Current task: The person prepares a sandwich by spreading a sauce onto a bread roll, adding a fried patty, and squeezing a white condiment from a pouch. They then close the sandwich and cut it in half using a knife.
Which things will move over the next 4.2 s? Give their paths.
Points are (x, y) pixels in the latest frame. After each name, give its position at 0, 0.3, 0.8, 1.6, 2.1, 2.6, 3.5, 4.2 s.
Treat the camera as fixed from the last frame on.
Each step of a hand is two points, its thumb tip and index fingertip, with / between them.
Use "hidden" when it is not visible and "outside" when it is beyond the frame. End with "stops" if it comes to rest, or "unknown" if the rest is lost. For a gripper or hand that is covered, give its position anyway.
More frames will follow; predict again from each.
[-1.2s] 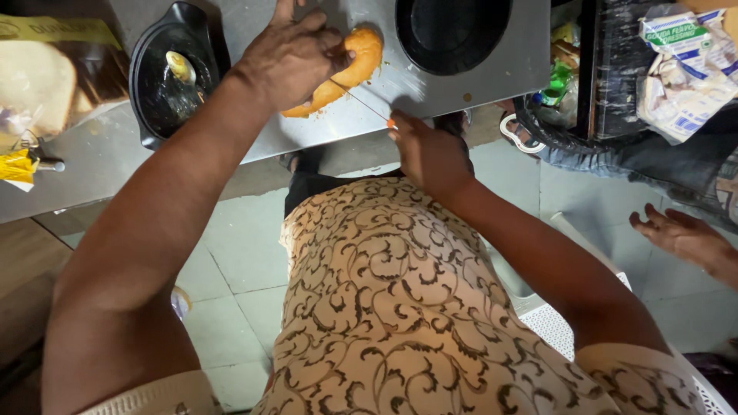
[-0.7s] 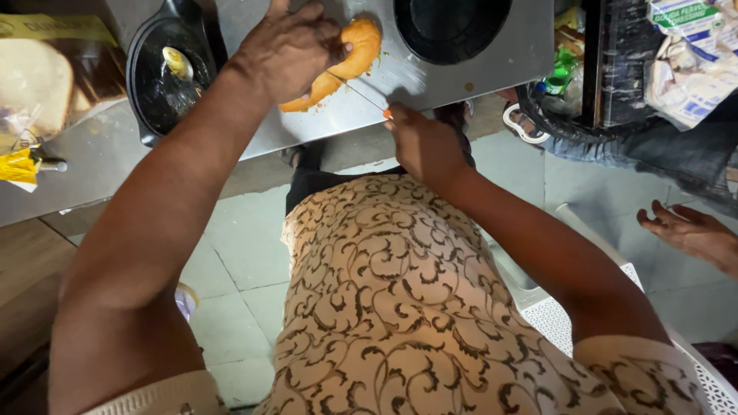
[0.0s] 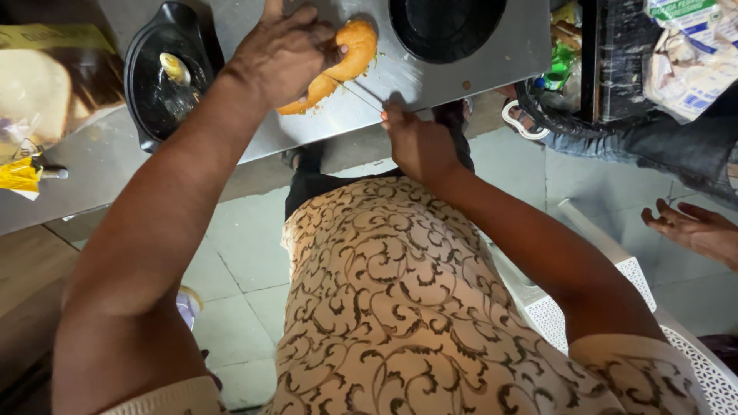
knife with orange handle: (374, 107) (373, 108) (381, 113) (402, 123) (372, 86) (363, 68) outside hidden
left hand: (307, 74)/(339, 51) (312, 70)/(339, 56) (313, 68)/(336, 56) (304, 80)/(333, 44) (270, 176)/(229, 141) (306, 153)/(278, 122) (284, 178)/(294, 162) (329, 222)/(316, 216)
right hand: (389, 128)/(394, 113) (389, 127)/(396, 106) (405, 137)/(407, 112) (447, 163)/(454, 153) (408, 110)/(415, 101) (405, 99)/(411, 90) (351, 85)/(335, 40) (365, 178)/(364, 188)

